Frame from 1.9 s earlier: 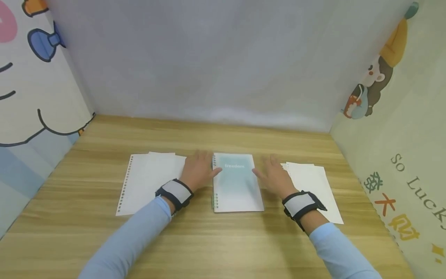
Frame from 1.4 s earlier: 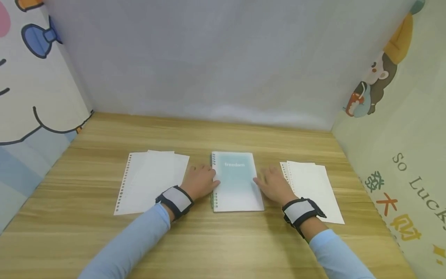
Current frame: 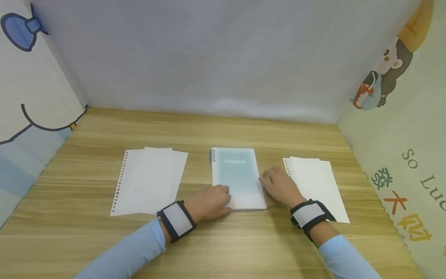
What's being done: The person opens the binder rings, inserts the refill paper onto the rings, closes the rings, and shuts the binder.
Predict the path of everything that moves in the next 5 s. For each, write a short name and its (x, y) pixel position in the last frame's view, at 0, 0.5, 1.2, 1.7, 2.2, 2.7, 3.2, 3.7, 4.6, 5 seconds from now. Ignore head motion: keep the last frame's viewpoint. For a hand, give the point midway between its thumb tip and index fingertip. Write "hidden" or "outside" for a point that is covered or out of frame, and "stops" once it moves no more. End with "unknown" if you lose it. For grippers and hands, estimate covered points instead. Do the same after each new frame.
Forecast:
teal-covered ring binder notebook: (238, 178) (239, 178) (235, 175) (224, 178) (217, 178) (236, 186) (238, 189) stops
left hand: (226, 204) (227, 202) (226, 178) (198, 156) (183, 163) (187, 188) (187, 195) (205, 175) (230, 156) (231, 157)
right hand: (257, 173) (260, 183) (245, 172) (208, 180) (231, 184) (253, 189) (255, 191) (249, 174) (235, 157) (234, 157)

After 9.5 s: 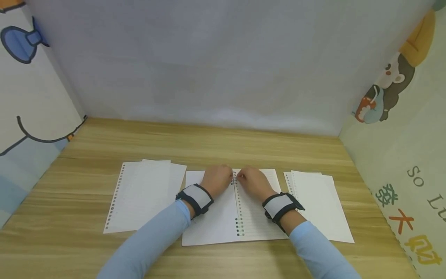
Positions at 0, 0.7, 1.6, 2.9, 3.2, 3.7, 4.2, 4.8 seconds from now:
left hand: (228, 175) (229, 177) (230, 180) (224, 181) (226, 191) (236, 212) (232, 214) (232, 213)
right hand: (234, 175) (233, 177) (234, 179) (236, 182) (239, 193) (238, 212) stops

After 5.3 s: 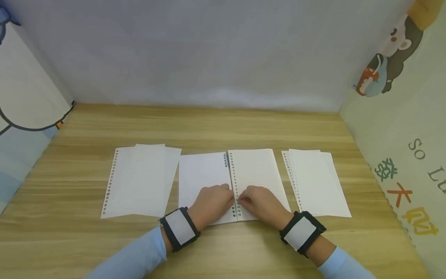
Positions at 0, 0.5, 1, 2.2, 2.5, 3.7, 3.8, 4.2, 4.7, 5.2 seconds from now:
left hand: (231, 195) (230, 199) (229, 200) (231, 205) (230, 206) (225, 207) (225, 203) (247, 186) (276, 178) (286, 178)
right hand: (236, 197) (235, 199) (236, 201) (235, 206) (236, 206) (238, 206) (241, 203) (276, 185) (311, 179) (330, 182)

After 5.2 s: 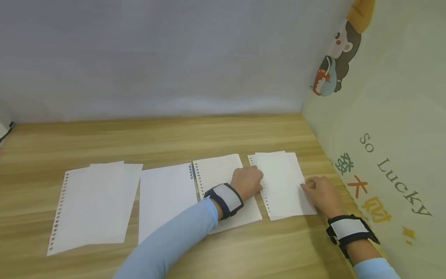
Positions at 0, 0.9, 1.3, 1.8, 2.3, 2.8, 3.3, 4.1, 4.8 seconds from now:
white punched refill sheet: (282, 184) (284, 182) (286, 182) (288, 181) (288, 177) (280, 173) (268, 176) (257, 177) (249, 183)
left hand: (255, 183) (257, 185) (262, 179) (262, 164) (261, 168) (248, 163) (237, 164) (226, 170) (219, 176)
right hand: (297, 181) (295, 183) (295, 183) (295, 183) (298, 173) (294, 169) (284, 170) (275, 171) (267, 174)

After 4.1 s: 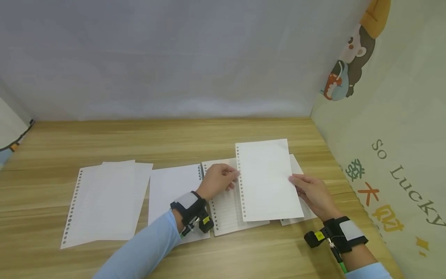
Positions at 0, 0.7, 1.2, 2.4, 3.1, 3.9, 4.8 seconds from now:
white punched refill sheet: (267, 181) (259, 186) (251, 188) (236, 193) stops
left hand: (235, 172) (228, 177) (220, 180) (204, 189) (201, 175) (203, 169) (204, 170)
right hand: (284, 174) (276, 177) (268, 178) (252, 181) stops

